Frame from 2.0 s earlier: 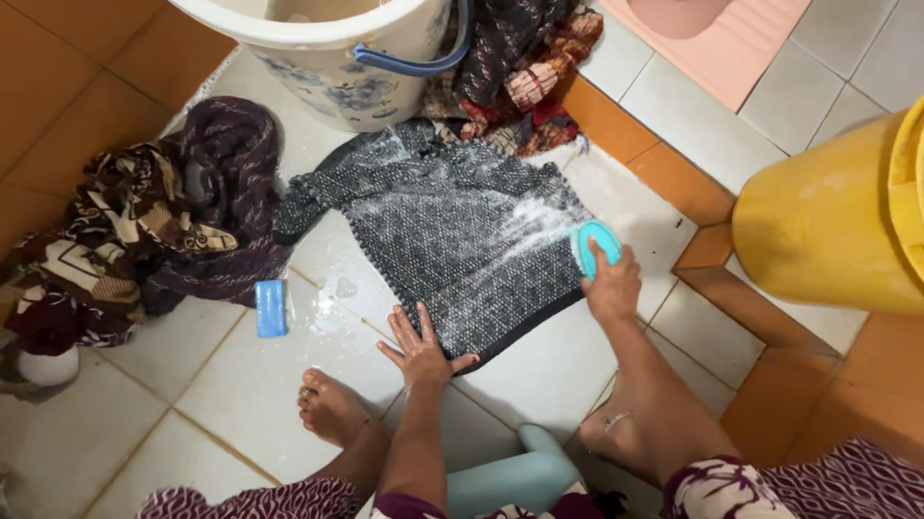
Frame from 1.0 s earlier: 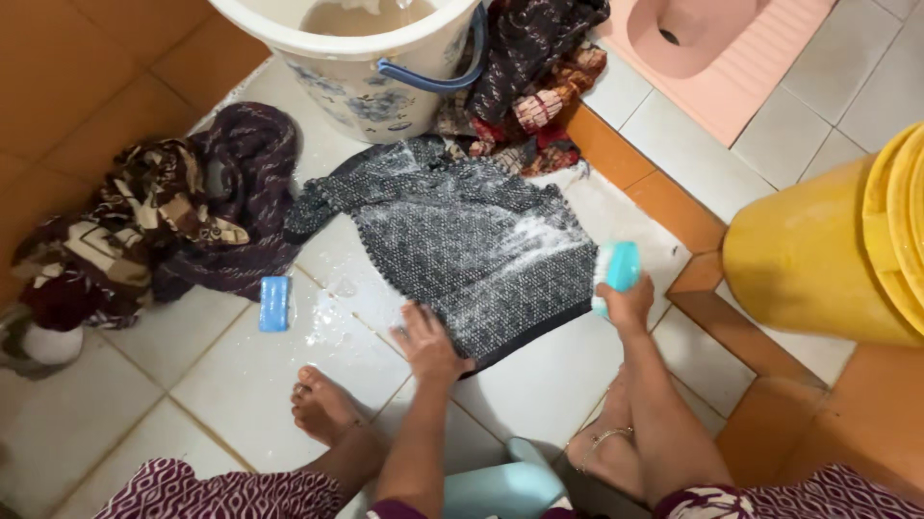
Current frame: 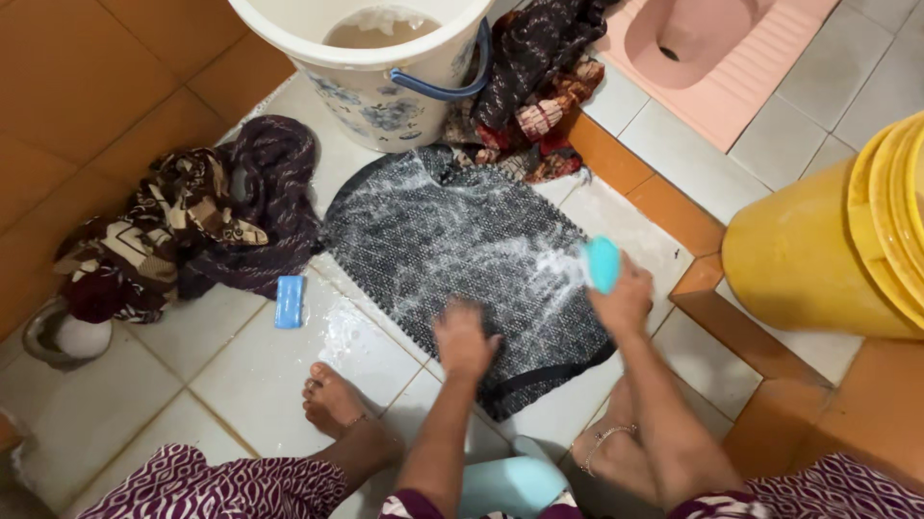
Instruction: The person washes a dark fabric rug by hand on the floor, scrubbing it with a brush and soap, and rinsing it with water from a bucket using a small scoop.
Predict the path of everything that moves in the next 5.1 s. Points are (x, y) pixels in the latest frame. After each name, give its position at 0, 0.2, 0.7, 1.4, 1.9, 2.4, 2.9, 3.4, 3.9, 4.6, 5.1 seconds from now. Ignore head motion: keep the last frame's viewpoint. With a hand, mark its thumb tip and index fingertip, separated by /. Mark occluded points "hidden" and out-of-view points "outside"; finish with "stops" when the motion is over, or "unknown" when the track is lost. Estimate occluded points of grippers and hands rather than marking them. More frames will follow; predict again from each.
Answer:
dark speckled fabric rug: (462, 274) (480, 266) (468, 263) (458, 260) (467, 259) (467, 269) (481, 268) (478, 266) (490, 285) (765, 401) (654, 440)
turquoise oval scrub brush: (602, 265) (474, 290) (463, 333) (578, 228) (470, 252) (629, 207) (668, 280) stops
left hand: (506, 346)/(475, 317) (481, 372)/(415, 321) (471, 365)/(405, 314) (472, 362)/(405, 314) (471, 363)/(408, 310) (474, 370)/(413, 312) (521, 384)/(500, 356) (561, 378)/(567, 351) (560, 307)/(550, 219) (697, 320)/(585, 300) (736, 332)/(678, 262)
right hand: (588, 294)/(618, 257) (501, 314)/(475, 303) (504, 328)/(473, 327) (582, 275)/(568, 251) (496, 274)/(466, 267) (602, 240)/(642, 211) (587, 322)/(629, 301) (596, 370)/(615, 323) (676, 254)/(684, 253) outside (851, 417)/(775, 242)

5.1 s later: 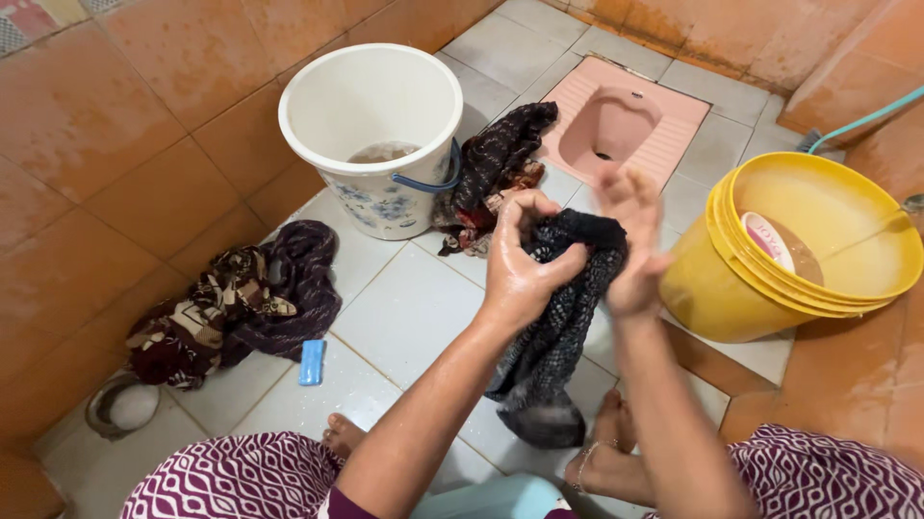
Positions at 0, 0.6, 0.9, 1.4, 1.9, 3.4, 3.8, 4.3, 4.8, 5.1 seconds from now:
dark speckled fabric rug: (556, 317) (568, 339) (550, 334) (533, 297) (564, 288) (510, 216) (526, 266) (610, 180) (541, 159) (542, 168)
left hand: (582, 246)/(545, 214) (554, 296)/(601, 314) (533, 261)/(576, 265) (490, 283)/(495, 255) (559, 294)/(552, 304) (461, 226)/(459, 205) (525, 249)/(527, 254) (556, 92)/(569, 98) (481, 97)/(500, 68) (489, 148)/(465, 59)
right hand: (640, 275)/(606, 207) (592, 264)/(533, 285) (551, 315)/(502, 325) (541, 288)/(542, 249) (568, 254)/(584, 220) (530, 225)/(538, 190) (542, 151)/(530, 139) (508, 195)/(515, 170) (552, 120)/(519, 124) (539, 113)/(489, 165)

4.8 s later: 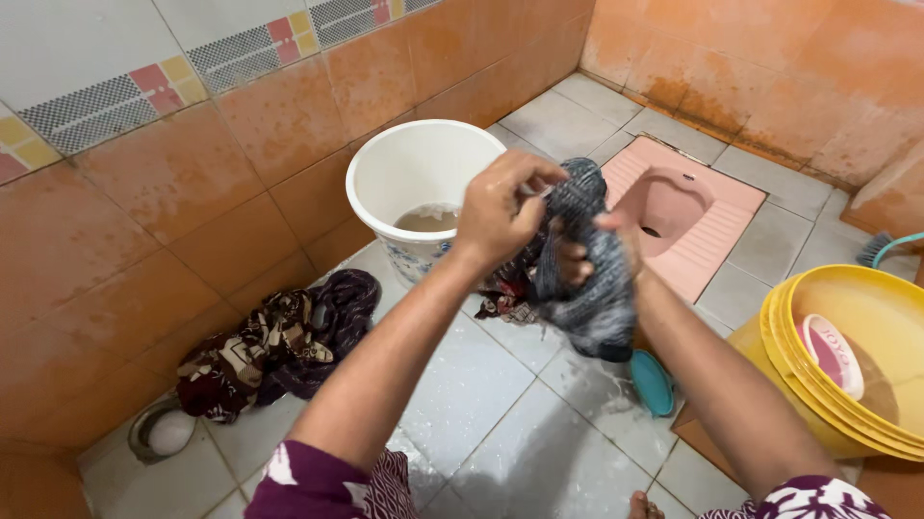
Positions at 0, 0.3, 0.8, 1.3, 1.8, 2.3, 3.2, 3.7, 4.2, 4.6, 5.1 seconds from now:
dark speckled fabric rug: (585, 259) (585, 269) (519, 249) (510, 268) (540, 289) (578, 328) (526, 270) (589, 305) (555, 311) (527, 266) (557, 307)
left hand: (533, 203)/(553, 180) (536, 245)/(521, 169) (467, 163)/(499, 128) (465, 187)/(484, 174) (528, 315)/(532, 290) (579, 351)/(586, 323) (568, 207)/(535, 174) (549, 269)/(575, 278) (467, 227)/(493, 214) (501, 297)/(482, 266) (557, 337)/(547, 349)
right hand: (598, 221)/(565, 221) (586, 218)/(534, 258) (607, 297)/(566, 291) (579, 348)/(533, 309) (613, 202)/(608, 196) (607, 192)/(610, 186) (568, 239)/(566, 180) (586, 215)/(552, 247) (561, 317)/(521, 298) (549, 261)/(543, 230) (569, 255)/(550, 248)

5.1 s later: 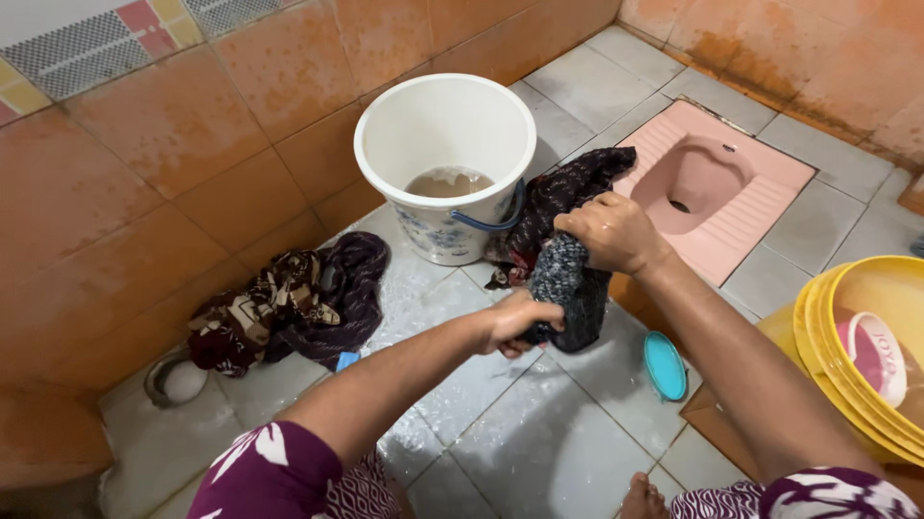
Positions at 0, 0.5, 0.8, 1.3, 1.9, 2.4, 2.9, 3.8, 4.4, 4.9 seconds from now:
dark speckled fabric rug: (563, 288) (576, 235) (567, 255) (578, 280) (571, 304) (575, 295) (710, 278) (633, 315) (590, 321) (628, 270)
pink plastic water scoop: (871, 359) (871, 359) (871, 359) (871, 359) (871, 359) (835, 348) (807, 361) outside (810, 288) outside
left hand: (560, 320)/(548, 332) (583, 271)/(574, 272) (558, 261)/(536, 229) (557, 285)/(546, 237) (551, 313)/(546, 271) (569, 293)/(551, 244) (747, 258)/(715, 222) (657, 199)/(682, 179) (645, 211)/(647, 205) (674, 149)/(696, 144)
right hand: (581, 232)/(560, 224) (592, 214)/(601, 176) (801, 217)/(832, 213) outside outside (849, 331)/(871, 335) (804, 353)/(810, 348) (897, 304)/(914, 284) (727, 246)/(733, 233) (876, 231)/(888, 214)

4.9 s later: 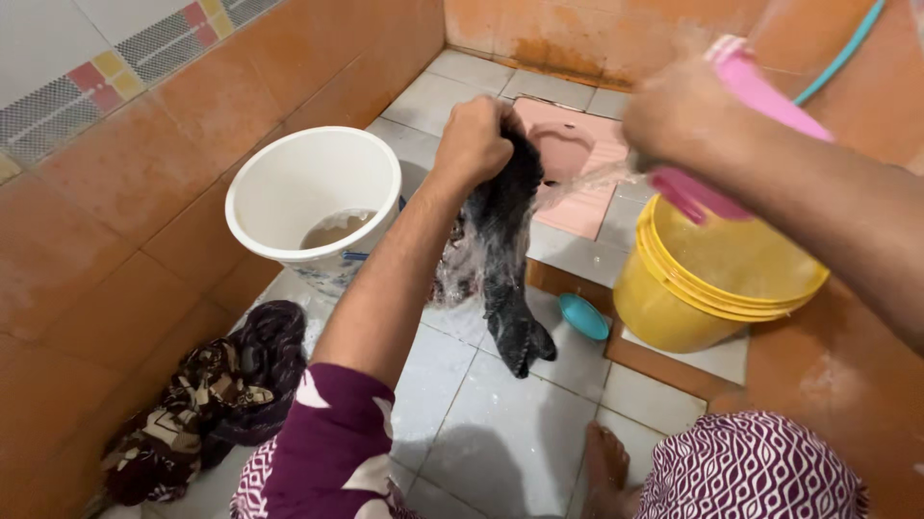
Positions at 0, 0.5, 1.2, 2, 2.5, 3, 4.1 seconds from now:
dark speckled fabric rug: (505, 245) (494, 277) (481, 296) (469, 295) (457, 253) (457, 211) (455, 247)
pink plastic water scoop: (739, 137) (715, 289) (712, 224) (545, 254) (669, 202) (709, 234) (691, 266)
left hand: (500, 138)/(515, 130) (494, 211)/(498, 201) (468, 258)/(458, 246) (462, 224)/(451, 221) (458, 144)/(446, 141) (467, 35)/(440, 42) (366, 172)/(333, 176)
right hand: (657, 154)/(660, 140) (681, 278)/(678, 278) (729, 247)/(731, 225) (519, 258)/(502, 222) (625, 187)/(647, 156) (701, 237)/(715, 224) (502, 250)/(487, 246)

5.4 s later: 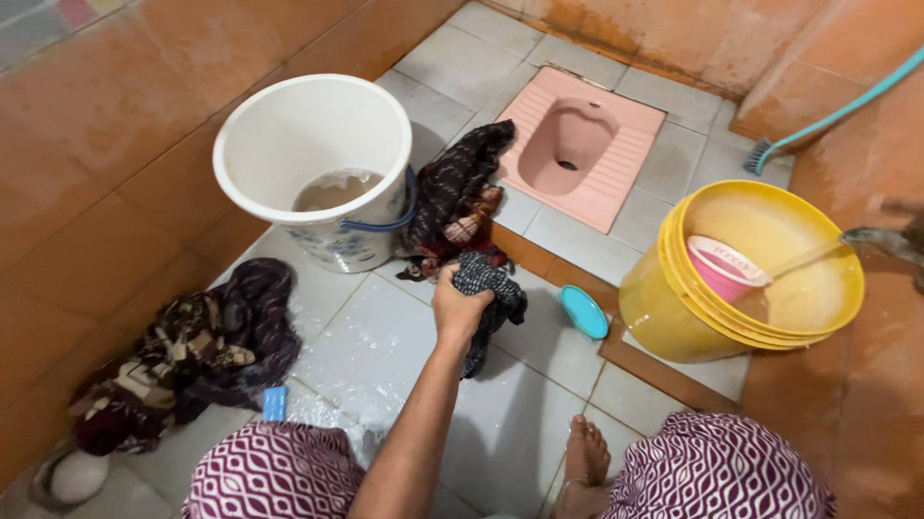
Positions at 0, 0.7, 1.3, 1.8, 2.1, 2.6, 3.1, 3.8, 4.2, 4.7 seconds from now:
dark speckled fabric rug: (488, 300) (478, 289) (493, 322) (455, 370) (421, 308) (467, 260) (481, 256) (425, 222) (493, 244) (496, 301)
left hand: (490, 291)/(468, 267) (468, 241)/(431, 194) (394, 318)/(446, 313) (414, 283)/(427, 276) (329, 248)/(363, 223) (412, 305)/(397, 219) (468, 315)/(432, 275) (427, 251)/(386, 213) (494, 342)/(496, 267) (451, 223)/(401, 163)
right hand: (845, 265)/(879, 229) (486, 286)/(468, 243) (500, 301)/(461, 283) (465, 384)/(403, 361) (462, 371)/(433, 292) (485, 273)/(464, 195) (516, 251)/(469, 196) (507, 235)/(483, 266) (546, 182)/(478, 204) (501, 233)/(459, 255)

